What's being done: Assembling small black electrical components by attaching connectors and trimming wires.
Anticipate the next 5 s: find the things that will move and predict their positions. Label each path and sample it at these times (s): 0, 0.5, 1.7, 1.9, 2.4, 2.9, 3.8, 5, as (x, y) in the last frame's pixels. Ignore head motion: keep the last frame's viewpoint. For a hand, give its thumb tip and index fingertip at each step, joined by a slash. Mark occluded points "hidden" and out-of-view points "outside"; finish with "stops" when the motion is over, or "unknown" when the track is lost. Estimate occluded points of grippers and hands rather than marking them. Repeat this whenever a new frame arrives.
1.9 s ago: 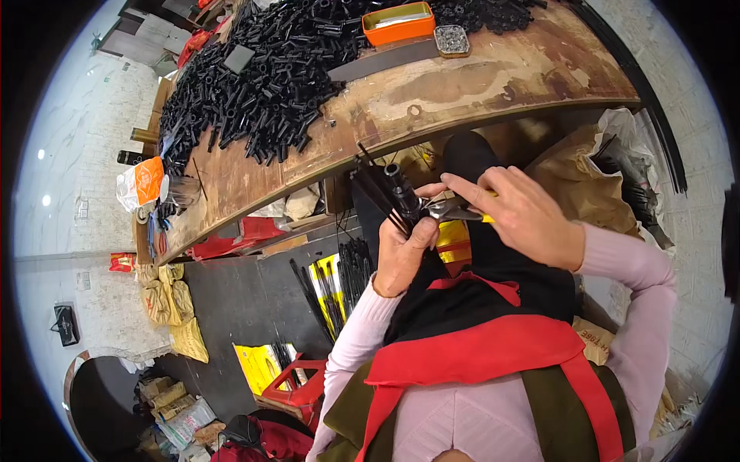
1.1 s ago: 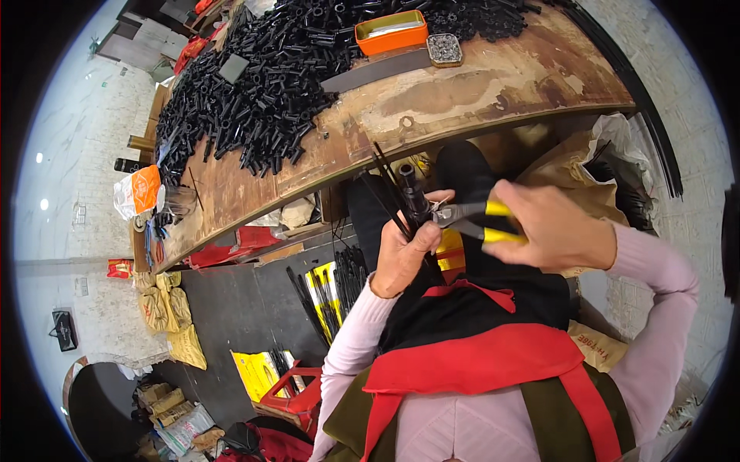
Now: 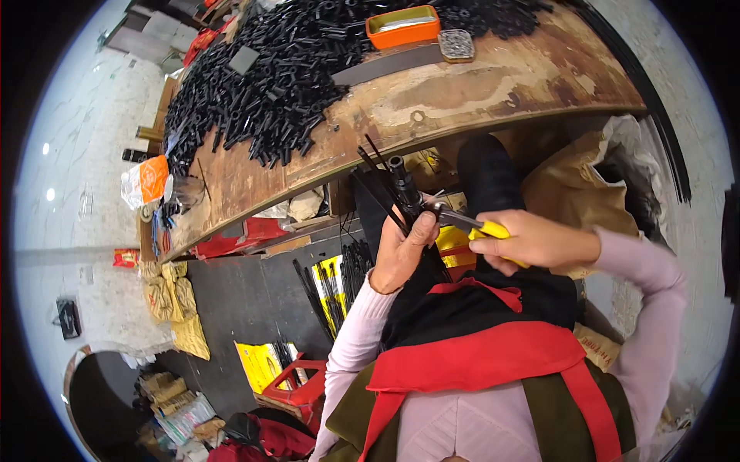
yellow-handled pliers: (474, 225) (465, 228) (457, 225) (454, 222) (454, 215) (455, 221) (449, 223) (450, 209)
bundle of thin black rods with tubular connector: (405, 203) (390, 213) (383, 211) (385, 211) (387, 218) (387, 218) (383, 215) (390, 213)
left hand: (428, 215)/(433, 205) (424, 231)/(422, 225) (410, 224)/(413, 219) (414, 225)/(414, 219) (419, 234)/(417, 229) (421, 238)/(418, 229) (413, 228)/(415, 226) (423, 225)/(421, 231)
right hand: (474, 245)/(484, 253) (475, 242)/(461, 244) (473, 239)/(446, 204) (478, 230)/(444, 192) (488, 219)/(453, 181) (488, 228)/(458, 197) (477, 228)/(442, 198) (488, 202)/(440, 175)

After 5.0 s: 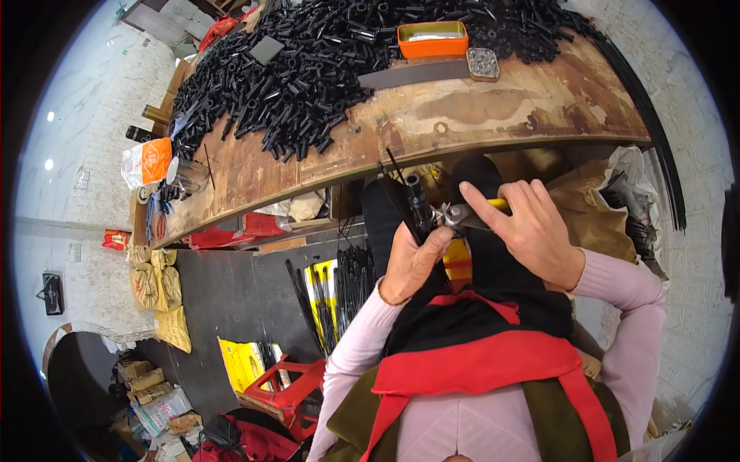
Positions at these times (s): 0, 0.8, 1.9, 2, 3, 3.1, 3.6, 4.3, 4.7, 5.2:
yellow-handled pliers: (475, 215) (481, 223) (470, 204) (468, 206) (488, 240) (489, 248) (483, 236) (480, 216) (480, 74) (477, 64)
bundle of thin black rods with tubular connector: (416, 213) (415, 201) (406, 199) (408, 198) (418, 214) (418, 216) (417, 217) (416, 195) (408, 163) (408, 172)
left hand: (449, 227)/(443, 234) (442, 211)/(437, 211) (435, 205)/(429, 214) (437, 210)/(428, 217) (447, 235)/(457, 206) (449, 239)/(459, 210) (446, 236)/(444, 227) (443, 209)/(442, 199) (420, 162)/(432, 164) (426, 175)/(431, 183)
right hand: (509, 212)/(471, 180) (484, 259)/(491, 228) (490, 223)/(477, 180) (498, 229)/(480, 189) (510, 265)/(490, 235) (508, 277)/(489, 251) (488, 256)/(500, 263) (486, 228)/(495, 230) (502, 79)/(498, 70) (490, 68)/(489, 63)

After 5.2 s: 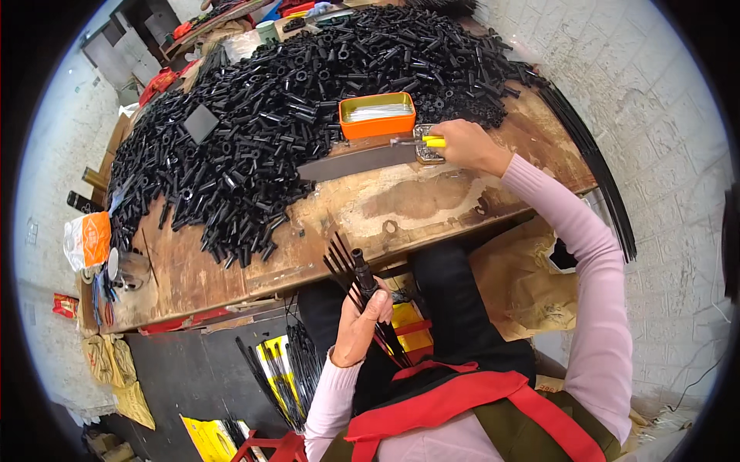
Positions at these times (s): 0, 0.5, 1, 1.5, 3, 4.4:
yellow-handled pliers: (422, 142) (453, 111) (447, 304) (440, 310) (453, 340) (448, 239)
bundle of thin black rods with tubular connector: (362, 288) (378, 327) (371, 341) (378, 342) (384, 343) (332, 295)
left hand: (382, 291)/(386, 293) (384, 336)/(396, 307) (370, 354)/(398, 307) (375, 356)/(406, 309) (375, 353)/(411, 340) (306, 280)/(335, 276)
right hand: (436, 147)/(434, 140) (435, 129)/(440, 134) (417, 331)/(410, 329) (414, 338)/(406, 338) (464, 354)/(449, 337) (448, 260)/(449, 229)

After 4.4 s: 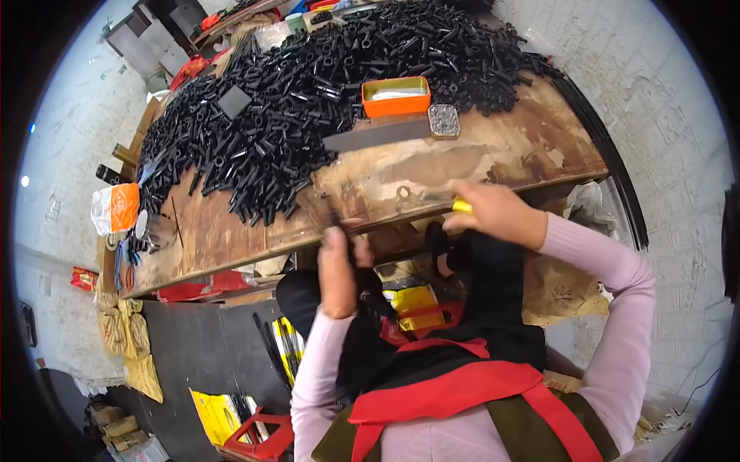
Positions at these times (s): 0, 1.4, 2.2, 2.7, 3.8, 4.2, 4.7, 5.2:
yellow-handled pliers: (458, 206) (478, 170) stops
bundle of thin black rods with tubular connector: (347, 248) (419, 297) (425, 308) (428, 308) (426, 258) (439, 271) (452, 306) (438, 319)
small black plastic cap: hidden hidden hidden hidden hidden (487, 116) (475, 259) (462, 276)
left hand: (324, 231)/(351, 232) (416, 296)/(413, 277) (420, 304)/(413, 296) (414, 298)/(415, 296) (419, 240)/(405, 238) (443, 260)/(440, 252) (471, 298)/(474, 266) (457, 300)/(463, 285)
right hand: (456, 223)/(459, 196) (423, 297)/(428, 285) (434, 309)/(439, 289) (443, 315)/(442, 293) (490, 121)/(489, 116) (487, 124)/(488, 118) (491, 261)/(480, 246) (476, 275)/(466, 265)

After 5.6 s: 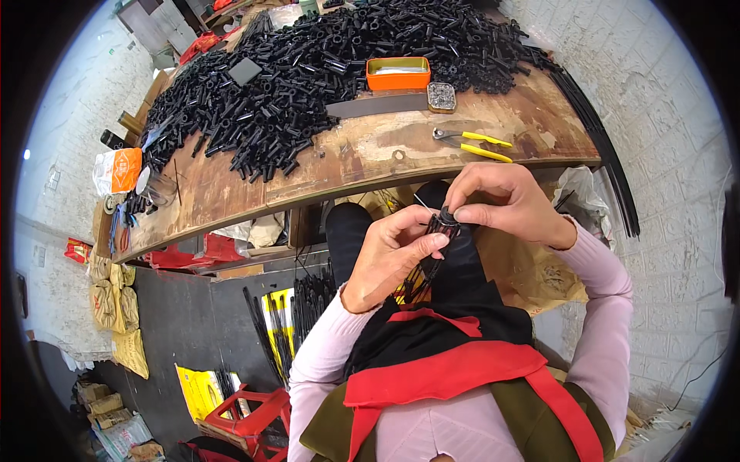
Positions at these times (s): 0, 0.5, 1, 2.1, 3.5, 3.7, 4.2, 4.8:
yellow-handled pliers: (472, 142) (472, 142) (472, 142) (472, 142) (464, 146) (469, 140) (437, 228) (419, 257)
bundle of thin black rods with tubular connector: (424, 261) (444, 249) (465, 241) (365, 246) (399, 221) (409, 228) (398, 251) (385, 276)
small black plastic cap: (447, 217) (476, 213) (495, 203) (329, 194) (386, 194) (386, 191) (375, 232) (371, 269)
left hand: (444, 240)/(447, 224) (452, 227)/(454, 224) (473, 221)/(475, 217) (339, 209)/(331, 183) (400, 196)/(393, 193) (406, 196)/(394, 193) (396, 236)/(396, 204) (397, 274)/(397, 238)
right hand: (461, 220)/(458, 211) (480, 234)/(489, 212) (494, 219)/(508, 204) (364, 239)/(363, 230) (470, 161)/(475, 136) (472, 155)/(479, 137) (465, 225)/(440, 194) (443, 248)/(419, 218)

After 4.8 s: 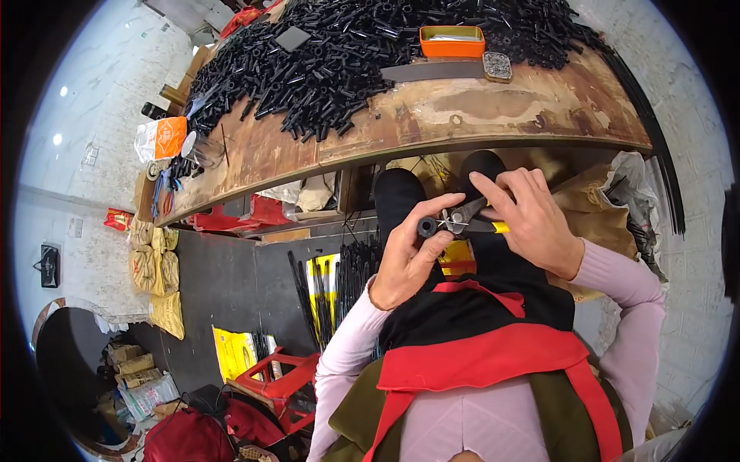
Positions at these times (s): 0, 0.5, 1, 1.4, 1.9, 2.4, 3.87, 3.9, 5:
yellow-handled pliers: (475, 218) (521, 237) (547, 234) (525, 264) (502, 236) (495, 227) (487, 76) (485, 74) (494, 148)
bundle of thin black rods with tubular connector: (441, 234) (479, 236) (509, 224) (479, 244) (457, 225) (457, 225) (444, 169) (445, 167) (424, 230)
small black plastic cap: (427, 226) (476, 234) (507, 220) (476, 240) (445, 214) (445, 210) (431, 155) (432, 155) (409, 198)
left hand: (454, 233)/(454, 197) (489, 249)/(502, 214) (522, 239)/(532, 209) (496, 258)/(508, 231) (468, 230)/(473, 194) (462, 221)/(471, 194) (433, 148)/(433, 131) (439, 152)/(439, 136) (403, 201)/(427, 175)
right hand: (499, 212)/(477, 177) (528, 263)/(523, 222) (553, 256)/(544, 215) (536, 302)/(519, 264) (521, 253)/(511, 221) (501, 250)/(500, 226) (508, 85)/(505, 77) (506, 83)/(503, 75) (454, 192)/(456, 180)

